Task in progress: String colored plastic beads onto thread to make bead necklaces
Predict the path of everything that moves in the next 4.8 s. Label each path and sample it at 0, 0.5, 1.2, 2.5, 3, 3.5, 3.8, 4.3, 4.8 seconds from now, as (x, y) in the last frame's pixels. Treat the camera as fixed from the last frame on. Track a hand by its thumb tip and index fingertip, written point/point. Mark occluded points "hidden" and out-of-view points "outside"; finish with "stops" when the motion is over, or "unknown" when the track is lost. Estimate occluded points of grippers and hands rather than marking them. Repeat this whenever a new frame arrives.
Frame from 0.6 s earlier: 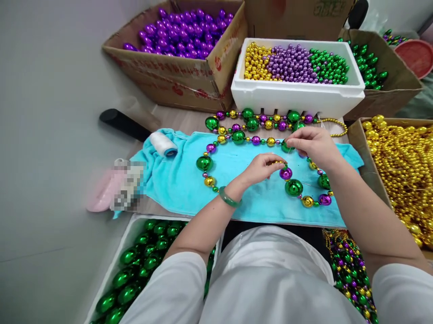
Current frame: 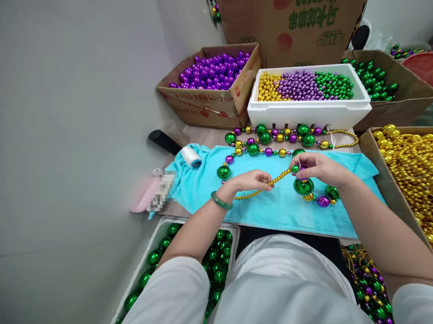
green, purple and gold bead necklace: (277, 176) (272, 177) (273, 167) (284, 140) (290, 139) (278, 143) (272, 93) (278, 141) (288, 173)
left hand: (272, 189)/(273, 185) (260, 143)/(255, 147) (275, 140)/(282, 124) outside/(246, 2) unknown
right hand: (295, 176)/(291, 169) (279, 177)/(277, 170) (274, 157)/(273, 151) (355, 48)/(321, 72) (344, 69)/(322, 60) (300, 120)/(289, 88) (278, 145)/(268, 119) unknown

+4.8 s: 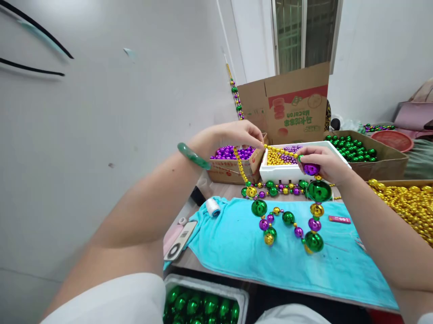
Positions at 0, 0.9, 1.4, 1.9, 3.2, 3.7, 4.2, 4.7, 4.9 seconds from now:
green, purple and gold bead necklace: (284, 202) (276, 222) (277, 224) (276, 221) (276, 218) (275, 217) (277, 221) (275, 217) (276, 216)
left hand: (261, 149)/(260, 150) (286, 226)/(288, 219) (286, 227)/(289, 226) (285, 223)/(288, 221) (284, 218)/(286, 215) (285, 222)/(288, 220) (285, 223)/(287, 222) (266, 214)/(266, 211) (271, 212)/(271, 210)
right hand: (299, 161)/(297, 157) (289, 225)/(287, 218) (292, 227)/(289, 221) (290, 220)/(291, 222) (289, 228)/(288, 226) (292, 218)/(296, 221) (296, 206)/(297, 207) (340, 243)/(336, 243) (344, 244)/(343, 248)

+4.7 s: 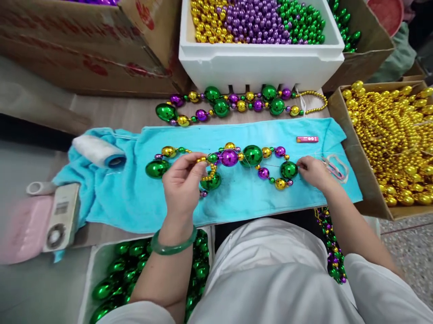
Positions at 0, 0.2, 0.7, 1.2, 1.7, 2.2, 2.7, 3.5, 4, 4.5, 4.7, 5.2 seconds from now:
green, purple and gold bead necklace: (223, 164) (226, 164) (224, 163) (222, 166) (220, 165) (217, 167) (233, 152) (241, 164) stops
long thin beading needle: hidden hidden (313, 153) hidden hidden hidden hidden (266, 158) (264, 156) (264, 156) (270, 153) (290, 176)
left hand: (206, 163)/(206, 156) (214, 160)/(214, 154) (202, 161)/(202, 153) (203, 165)/(203, 157) (205, 164)/(205, 156) (204, 166)/(205, 159) (207, 167)/(208, 159) (259, 178)/(263, 175) (254, 175)/(257, 171) (259, 177)/(260, 171) (261, 177)/(263, 175) (258, 175)/(259, 170)
right hand: (301, 168)/(296, 168) (305, 169)/(302, 172) (319, 168)/(318, 168) (287, 150)/(290, 153) (286, 156)/(287, 156) (285, 151)/(286, 151) (305, 131)/(303, 125) (261, 175)/(264, 177) (258, 174)/(263, 175) (262, 170)/(267, 173) (266, 167)/(269, 171) (293, 157)/(281, 158)

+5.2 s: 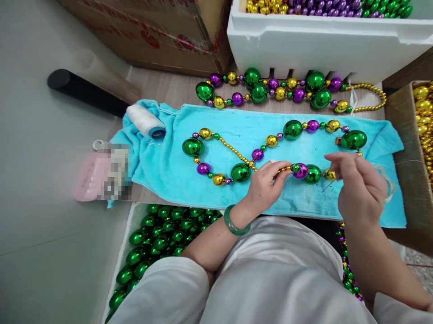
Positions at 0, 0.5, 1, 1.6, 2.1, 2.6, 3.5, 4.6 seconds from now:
long thin beading needle: (336, 182) (366, 230) (332, 219) (301, 193) stops
left hand: (291, 172)/(293, 167) (289, 169)/(290, 165) (286, 167)/(287, 163) stops
right hand: (345, 160)/(327, 159) (320, 196)/(320, 193) (321, 199)/(310, 198) (299, 196)/(290, 178) stops

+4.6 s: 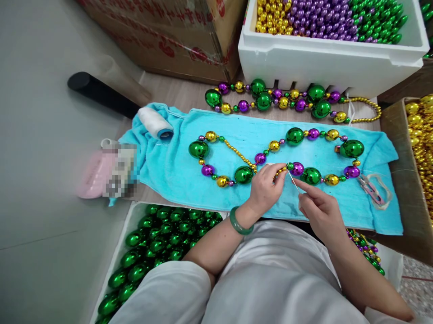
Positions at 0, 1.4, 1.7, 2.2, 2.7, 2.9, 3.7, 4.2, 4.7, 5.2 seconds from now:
long thin beading needle: (302, 196) (303, 196) (303, 196) (303, 196) (303, 196) (303, 195) (322, 173) (311, 167) (300, 160) (322, 151)
left hand: (286, 171)/(287, 166) (286, 171)/(287, 166) (286, 171)/(287, 166) (286, 171)/(286, 167) (286, 172)/(286, 167) (285, 172)/(286, 167) (291, 179)/(293, 175) (290, 175)/(291, 170) (294, 177)/(294, 170) (291, 169)/(290, 167)
right hand: (300, 197)/(291, 180) (301, 196)/(291, 180) (301, 197)/(292, 180) (300, 196)/(291, 181) (300, 197)/(291, 181) (299, 197)/(291, 180) (306, 178)/(304, 170) (294, 173)/(291, 169) (294, 168)/(296, 171) (306, 158)/(303, 158)

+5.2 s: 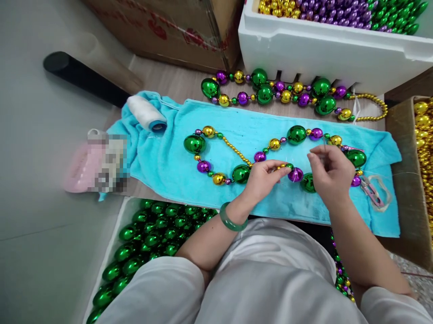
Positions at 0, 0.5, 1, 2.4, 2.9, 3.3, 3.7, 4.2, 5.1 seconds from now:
long thin beading needle: (326, 151) (305, 172) (301, 173) (305, 175) (355, 209) (355, 215) (349, 211) (341, 211) (339, 207)
left hand: (292, 169)/(290, 166) (286, 163)/(288, 169) (286, 163)/(285, 177) (288, 170)/(290, 164) stops
right hand: (308, 158)/(305, 158) (289, 177)/(288, 182) (286, 175)/(286, 179) (310, 168)/(305, 153) (323, 177)/(320, 170) (311, 182)/(304, 175) (307, 183)/(299, 174) (302, 183)/(296, 175) (302, 181)/(296, 173)

